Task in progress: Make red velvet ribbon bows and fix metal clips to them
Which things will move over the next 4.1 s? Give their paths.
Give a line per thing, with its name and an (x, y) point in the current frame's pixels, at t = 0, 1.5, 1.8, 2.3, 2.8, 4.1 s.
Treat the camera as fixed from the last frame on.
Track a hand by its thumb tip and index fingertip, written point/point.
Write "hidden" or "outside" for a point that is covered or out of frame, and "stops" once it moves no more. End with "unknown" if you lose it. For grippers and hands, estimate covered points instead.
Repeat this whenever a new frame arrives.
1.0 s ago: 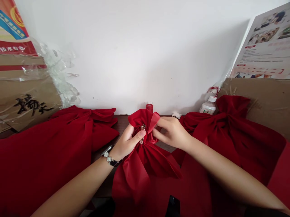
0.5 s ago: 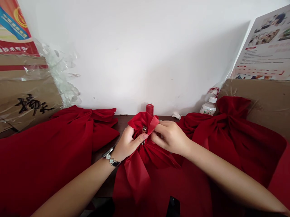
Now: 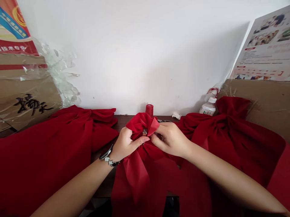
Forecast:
red velvet bow with metal clip: (143, 149) (145, 152) (144, 147) (141, 141) (140, 140) (143, 146)
left hand: (149, 136)/(144, 135) (150, 139)/(149, 132) (148, 133)/(145, 129) (146, 129)/(141, 130) (146, 129)/(142, 131) (147, 130)/(144, 133)
right hand: (153, 134)/(152, 139) (156, 136)/(160, 142) (155, 132)/(150, 135) (154, 127)/(148, 128) (148, 125)/(149, 125) (147, 132)/(145, 131)

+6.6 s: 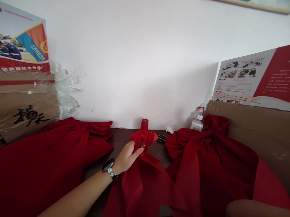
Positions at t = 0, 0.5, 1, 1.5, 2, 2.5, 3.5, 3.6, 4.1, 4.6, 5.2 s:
red velvet bow with metal clip: (140, 159) (136, 153) (137, 160) (140, 166) (138, 168) (135, 172) (136, 175) (136, 175) (136, 176) (136, 175) (136, 169)
sewing needle with red thread: hidden hidden hidden (148, 138) (155, 136) (138, 157) (139, 156) (139, 156) (138, 158) stops
left hand: (142, 145)/(144, 144) (135, 137)/(138, 140) (136, 143)/(141, 150) (139, 148)/(145, 154) (136, 147)/(143, 159) (134, 150)/(145, 151) (135, 153)/(142, 158) (135, 154)/(139, 161) (135, 155)/(140, 157) (134, 154)/(139, 151) (134, 152)/(142, 163)

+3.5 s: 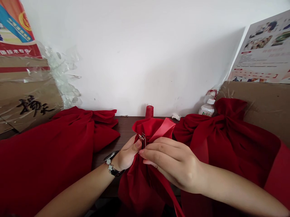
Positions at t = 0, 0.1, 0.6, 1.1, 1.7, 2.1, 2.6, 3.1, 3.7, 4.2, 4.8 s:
red velvet bow with metal clip: (144, 162) (144, 162) (144, 162) (143, 161) (144, 156) (144, 157) (143, 155) (146, 156) (146, 149) (145, 150) (144, 151)
sewing needle with red thread: (145, 143) (146, 143) (145, 145) (146, 145) (144, 144) (145, 146) (143, 144) (153, 145) (150, 139) (151, 138) (147, 138)
left hand: (142, 141)/(148, 145) (142, 141)/(146, 147) (141, 142)/(147, 143) (140, 141)/(145, 138) (140, 140)/(149, 149) (142, 141)/(153, 146) (135, 148)/(153, 142) (149, 144)/(154, 136) (145, 132)/(149, 122) (145, 135)/(146, 121) (142, 135)/(143, 126)
right hand: (148, 160)/(140, 157) (148, 159)/(140, 157) (146, 154)/(141, 153) (146, 161)/(145, 156) (150, 134)/(154, 136) (158, 132)/(159, 144) (157, 128)/(156, 142) (151, 133)/(151, 135) (153, 126)/(155, 128) (153, 126)/(155, 128) (148, 151)/(149, 130)

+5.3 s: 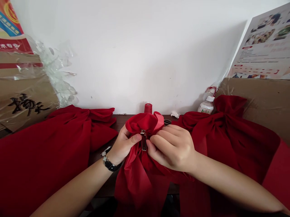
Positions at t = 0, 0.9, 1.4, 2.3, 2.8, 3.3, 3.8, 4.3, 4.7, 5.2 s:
red velvet bow with metal clip: (142, 152) (144, 155) (144, 155) (146, 157) (143, 154) (141, 155) (142, 156) stops
sewing needle with red thread: (147, 139) (151, 140) (150, 141) (148, 148) (148, 158) (148, 142) (150, 144) stops
left hand: (141, 134)/(141, 124) (146, 141)/(145, 127) (146, 139)/(144, 124) (151, 144)/(146, 129) (145, 139)/(144, 125) (143, 140)/(140, 124) (145, 142)/(141, 125) (146, 142)/(144, 134) (145, 142)/(145, 132) (148, 144)/(145, 135)
right hand: (148, 140)/(156, 147) (154, 143)/(164, 159) (155, 148)/(166, 163) (155, 151)/(169, 170) (155, 162)/(171, 178) (155, 147)/(164, 162) (154, 147)/(164, 163) (155, 148)/(167, 164) stops

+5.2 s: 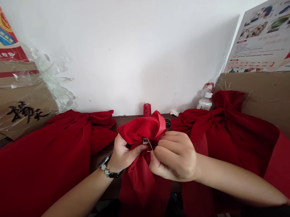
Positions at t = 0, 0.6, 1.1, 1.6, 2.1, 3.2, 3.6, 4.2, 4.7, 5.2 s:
sewing needle with red thread: (150, 145) (150, 144) (150, 146) (150, 147) (150, 146) (149, 137) (149, 137) (149, 138) stops
left hand: (147, 144)/(144, 136) (149, 145)/(147, 138) (147, 144)/(144, 135) (146, 144)/(142, 134) (146, 145)/(146, 137) (148, 138)/(145, 130) (148, 138)/(143, 130) (148, 140)/(146, 131) (148, 139)/(144, 133) (148, 142)/(145, 136)
right hand: (154, 149)/(167, 165) (153, 148)/(165, 163) (154, 150)/(166, 166) (155, 152)/(167, 167) (156, 151)/(167, 167) (152, 141)/(163, 154) (151, 141)/(163, 154) (150, 142)/(162, 154) (152, 143)/(163, 156) (152, 143)/(163, 156)

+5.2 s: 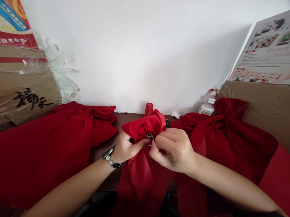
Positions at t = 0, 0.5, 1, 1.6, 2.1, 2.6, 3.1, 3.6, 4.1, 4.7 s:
left hand: (149, 139)/(147, 133) (149, 140)/(147, 134) (141, 134)/(143, 122) (142, 135)/(147, 125) (145, 135)/(144, 126) (146, 134)/(145, 124) (147, 137)/(146, 129) (147, 137)/(147, 131) (146, 135)/(145, 127) (147, 134)/(147, 124)
right hand: (155, 140)/(164, 154) (153, 140)/(163, 153) (154, 127)/(151, 131) (151, 128)/(149, 135) (152, 133)/(152, 133) (148, 147)/(147, 128) (144, 148)/(147, 128) (147, 140)/(148, 129) (155, 130)/(148, 131) (157, 126)/(157, 127)

